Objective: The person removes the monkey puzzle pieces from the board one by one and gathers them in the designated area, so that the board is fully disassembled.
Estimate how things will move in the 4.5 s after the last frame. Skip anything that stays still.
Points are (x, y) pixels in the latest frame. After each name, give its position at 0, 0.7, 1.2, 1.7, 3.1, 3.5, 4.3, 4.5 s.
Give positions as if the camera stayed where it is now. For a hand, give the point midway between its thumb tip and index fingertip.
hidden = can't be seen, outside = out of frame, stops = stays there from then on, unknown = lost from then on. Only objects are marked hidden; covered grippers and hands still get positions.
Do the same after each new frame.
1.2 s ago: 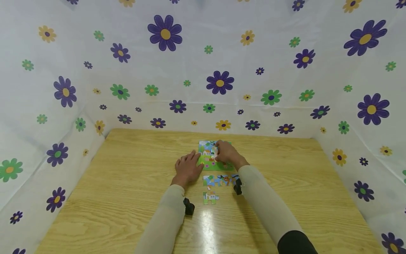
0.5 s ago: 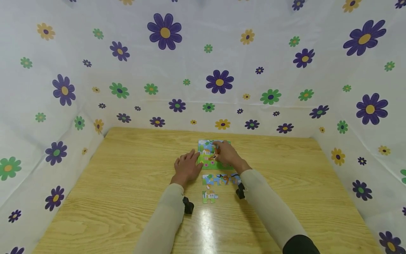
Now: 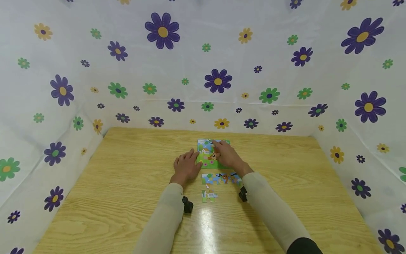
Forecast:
puzzle piece with monkey body and face: (214, 154) (219, 157) (221, 167) (224, 183) (225, 195) stops
right hand: (215, 147) (220, 154) (222, 164) (226, 184) (229, 172) (229, 160) (226, 152) (226, 153)

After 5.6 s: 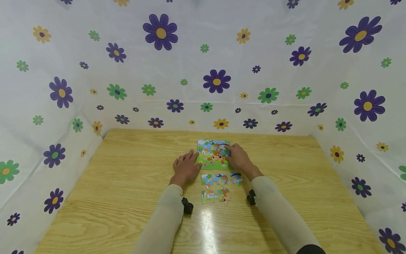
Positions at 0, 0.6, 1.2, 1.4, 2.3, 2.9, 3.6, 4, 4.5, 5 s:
blue and green edge puzzle piece: (226, 152) (226, 152) (229, 159) (230, 165) (238, 189) (239, 191) stops
right hand: (225, 151) (226, 150) (231, 158) (233, 163) (240, 189) (239, 189) (221, 171) (212, 167) (208, 161) (207, 160)

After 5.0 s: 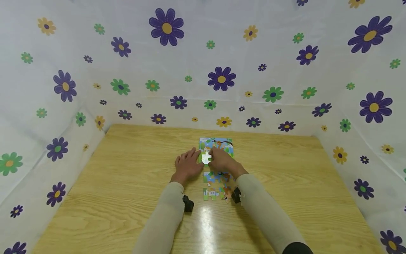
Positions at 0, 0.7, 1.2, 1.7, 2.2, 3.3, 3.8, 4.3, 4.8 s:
green corner puzzle piece with flowers: (206, 158) (205, 158) (208, 158) (214, 167) (214, 182) (211, 213) stops
right hand: (209, 158) (210, 157) (213, 159) (217, 168) (217, 182) (216, 213) (215, 201) (225, 174) (224, 161)

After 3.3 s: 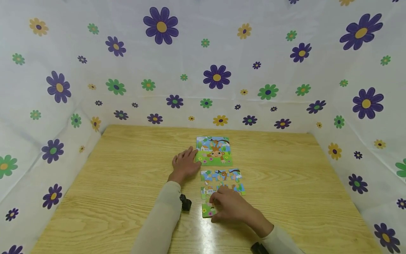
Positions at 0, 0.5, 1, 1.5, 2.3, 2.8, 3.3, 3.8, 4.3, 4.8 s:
green edge puzzle piece with pink flower: (214, 162) (214, 162) (214, 162) (214, 162) (213, 161) (213, 158) (213, 158) (217, 159) (221, 165) (223, 183)
right hand: (213, 210) (212, 198) (221, 172) (221, 159) (217, 156) (217, 157) (216, 158) (219, 158) (223, 165) (225, 181)

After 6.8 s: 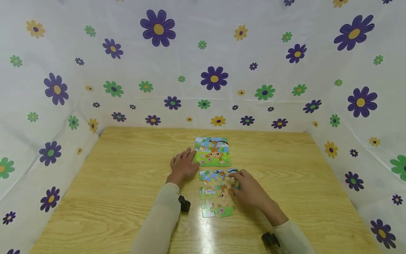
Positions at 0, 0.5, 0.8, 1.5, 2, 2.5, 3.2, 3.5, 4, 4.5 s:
green corner puzzle piece with bush: (225, 161) (225, 161) (225, 161) (224, 161) (224, 159) (222, 157) (224, 160) (229, 164) (234, 175) (239, 191)
right hand: (229, 181) (228, 167) (226, 162) (225, 158) (225, 158) (224, 158) (225, 159) (230, 164) (235, 174) (242, 189)

